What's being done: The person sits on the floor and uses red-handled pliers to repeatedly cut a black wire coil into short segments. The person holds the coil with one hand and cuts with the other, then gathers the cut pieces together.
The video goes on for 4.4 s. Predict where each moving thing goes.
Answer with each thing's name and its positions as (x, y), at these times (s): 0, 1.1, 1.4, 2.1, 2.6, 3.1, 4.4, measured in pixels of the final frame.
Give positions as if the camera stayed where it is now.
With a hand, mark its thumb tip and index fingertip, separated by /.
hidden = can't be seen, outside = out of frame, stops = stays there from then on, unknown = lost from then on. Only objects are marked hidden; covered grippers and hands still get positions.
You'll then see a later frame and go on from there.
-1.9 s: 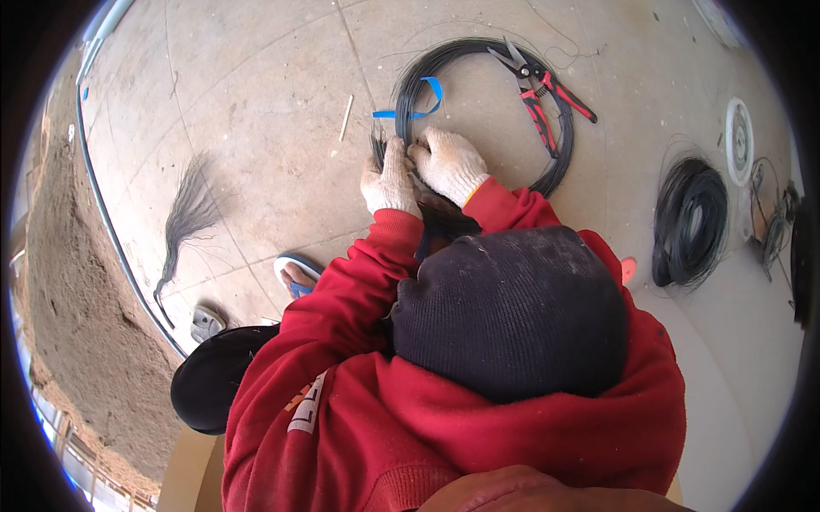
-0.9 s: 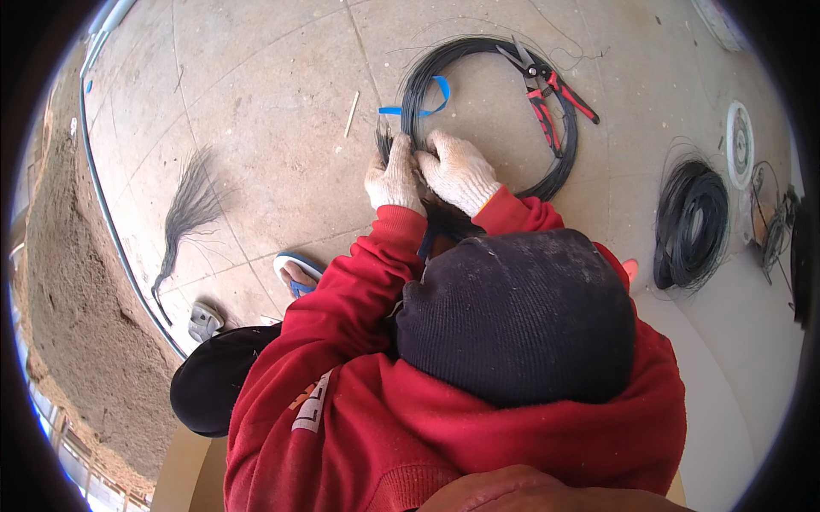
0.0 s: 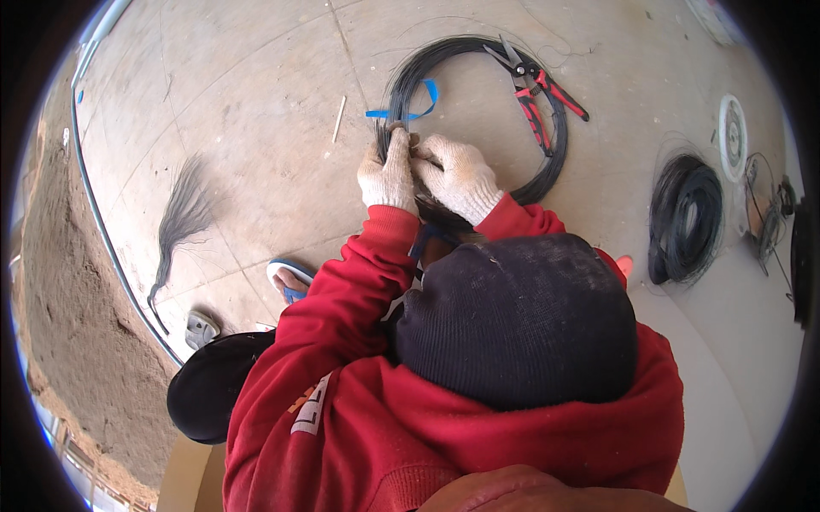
red-handled cutting pliers: (530, 83) (468, 131) (452, 124) (442, 120) (437, 127) (444, 133) (534, 105)
left hand: (398, 133)/(396, 129) (405, 128)/(402, 128) (404, 129)/(400, 124) (410, 136)/(407, 130) (406, 135)/(401, 129) (408, 138)/(404, 132) (386, 144)/(387, 147)
right hand: (419, 158)/(426, 152) (485, 149)/(507, 143) (468, 139)/(490, 132) (460, 135)/(476, 125) (451, 142)/(467, 134) (452, 142)/(466, 132) (396, 149)/(416, 145)

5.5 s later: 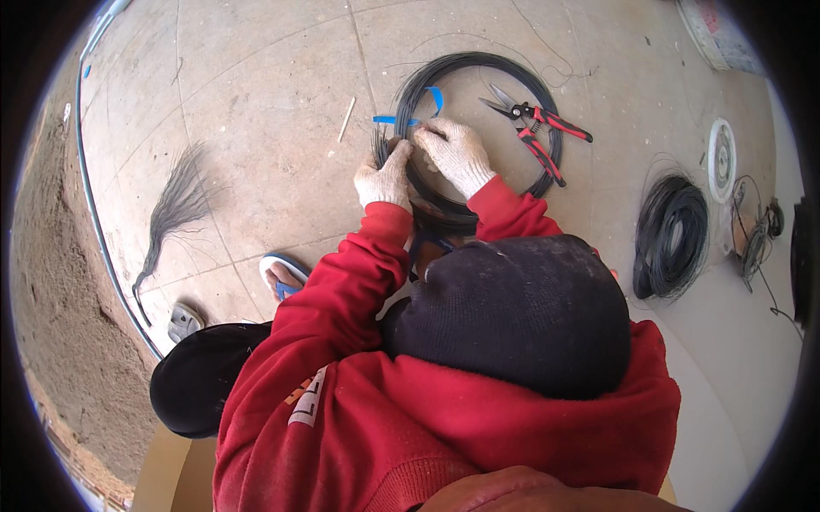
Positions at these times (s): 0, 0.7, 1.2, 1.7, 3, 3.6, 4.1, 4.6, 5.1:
red-handled cutting pliers: (532, 122) (532, 122) (531, 135) (561, 158) (436, 137) (443, 150) (533, 113) stops
left hand: (403, 145)/(398, 144) (404, 143)/(404, 145) (404, 140)/(406, 142) (398, 138)/(402, 139) (402, 142)/(404, 142) (405, 151)/(410, 153) (396, 160)/(398, 162) (386, 156)/(383, 155) (387, 154)/(386, 155)
right hand: (416, 133)/(419, 137) (421, 133)/(422, 141) (565, 155)/(568, 136) (573, 178)/(591, 187) (440, 152)/(466, 155) (447, 162)/(467, 153) (550, 115)/(564, 116) (398, 168)/(415, 162) (403, 175)/(415, 168)

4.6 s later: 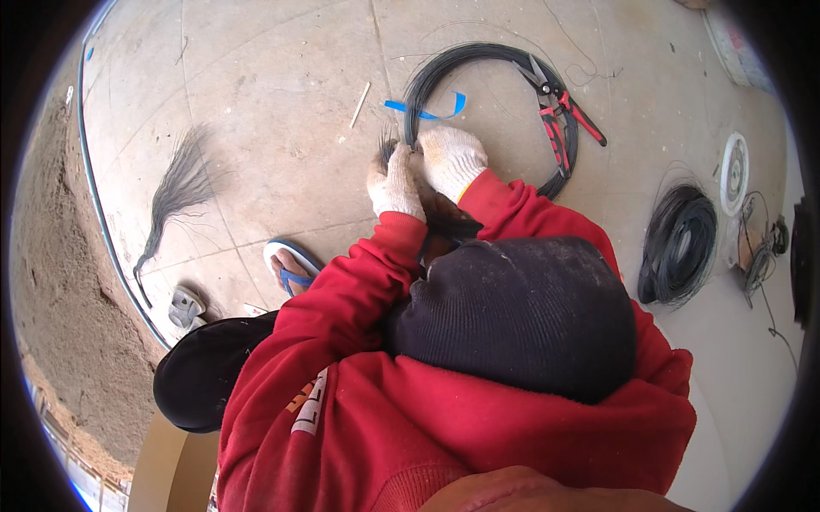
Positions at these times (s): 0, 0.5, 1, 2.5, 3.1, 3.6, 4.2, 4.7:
red-handled cutting pliers: (556, 106) (556, 106) (556, 106) (556, 106) (561, 104) (552, 138) (454, 129) (441, 129)
left hand: (399, 144)/(396, 142) (401, 141)/(399, 142) (406, 140)/(408, 142) (412, 138)/(413, 141) (422, 135)/(417, 132) (413, 129)/(411, 130) (413, 131)/(410, 129) (407, 133)/(406, 131)
right hand: (411, 157)/(429, 151) (416, 164)/(428, 157) (422, 159)/(432, 155) (428, 153)/(438, 150) (583, 134)/(594, 117) (561, 164)/(566, 150) (470, 145)/(480, 140) (455, 142)/(473, 138)

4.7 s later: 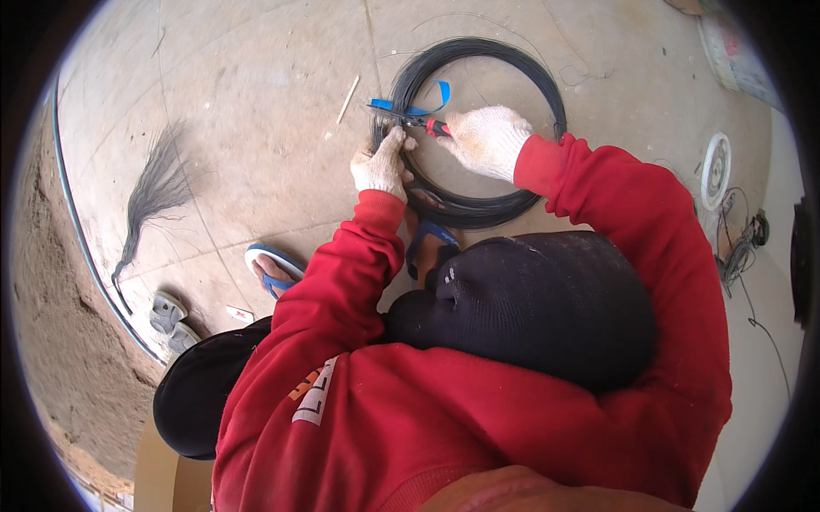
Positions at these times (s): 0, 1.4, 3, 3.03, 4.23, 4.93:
red-handled cutting pliers: (432, 125) (528, 93) (537, 113) (537, 113) (533, 107) (451, 127)
left hand: (397, 129)/(395, 126) (384, 135)/(369, 137) (387, 137)/(384, 137) (386, 138)/(383, 138) (396, 122)/(400, 125) (400, 122)/(394, 120)
right hand: (447, 140)/(465, 135) (532, 109)/(549, 106) (403, 149)/(417, 151) (402, 150)/(415, 152) (553, 142)/(568, 130) (476, 144)/(486, 134)

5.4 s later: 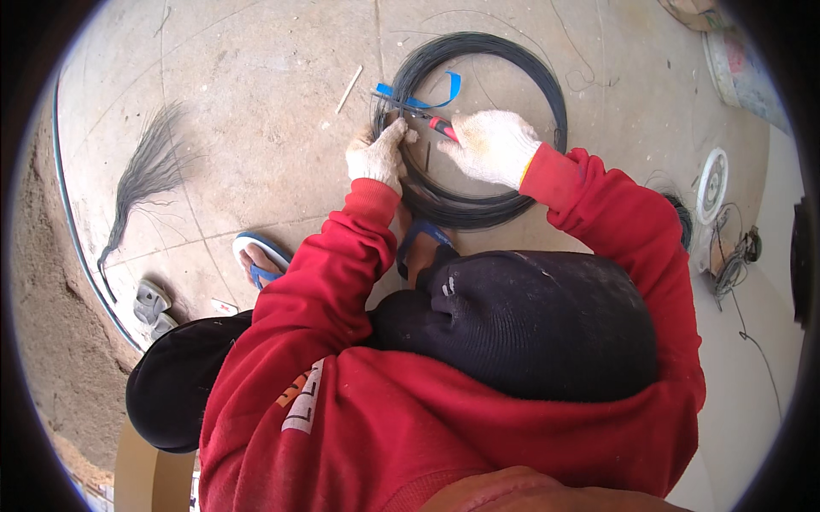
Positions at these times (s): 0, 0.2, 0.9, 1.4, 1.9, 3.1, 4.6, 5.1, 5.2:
red-handled cutting pliers: (436, 123) (438, 126) (443, 126) (551, 104) (556, 98) (552, 93) (419, 111) (422, 120) (421, 121)
left hand: (401, 122)/(396, 117) (403, 126)/(399, 122) (400, 123)/(400, 125) (383, 135)/(379, 137) (383, 141)/(377, 146) (384, 120)/(383, 121) (381, 119)/(376, 112) (388, 124)/(388, 126) (386, 124)/(386, 126)
right hand: (450, 141)/(469, 136) (446, 144)/(470, 144) (449, 141)/(465, 130) (557, 125)/(560, 137) (394, 151)/(406, 148) (546, 112)/(561, 106) (449, 128)/(464, 120) (443, 138)/(455, 132) (439, 138)/(453, 129)

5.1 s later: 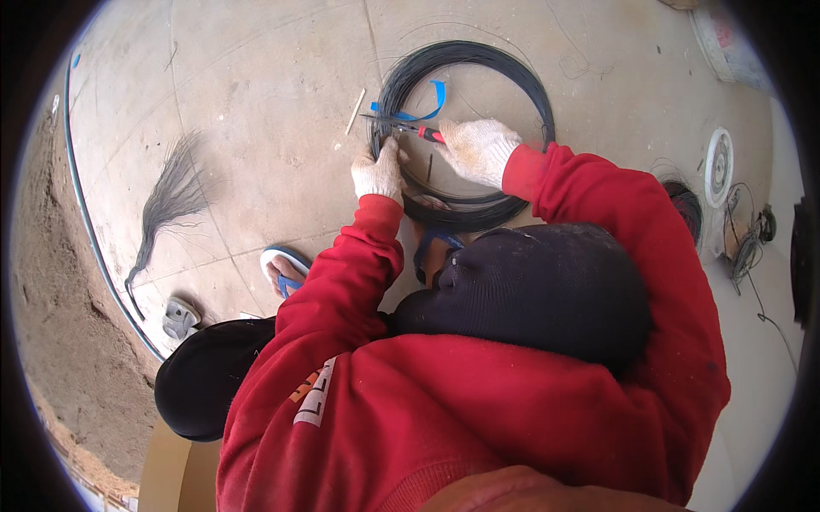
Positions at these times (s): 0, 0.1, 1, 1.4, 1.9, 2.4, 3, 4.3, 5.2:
red-handled cutting pliers: (424, 132) (424, 132) (533, 57) (533, 57) (533, 57) (533, 57) (535, 55) (415, 128) (416, 137)
left hand: (393, 138)/(393, 140) (391, 138)/(392, 140) (379, 146)/(373, 147) (374, 149)/(364, 149) (371, 143)/(375, 147) (379, 141)/(384, 142) (385, 135)/(380, 131) (383, 139)/(375, 134) (383, 156)/(382, 160)
right hand: (445, 147)/(456, 140) (442, 147)/(454, 138) (460, 106)/(474, 99) (396, 165)/(404, 158) (397, 163)/(408, 157) (398, 166)/(408, 159) (555, 83)/(564, 56) (442, 142)/(458, 132) (443, 147)/(455, 131)

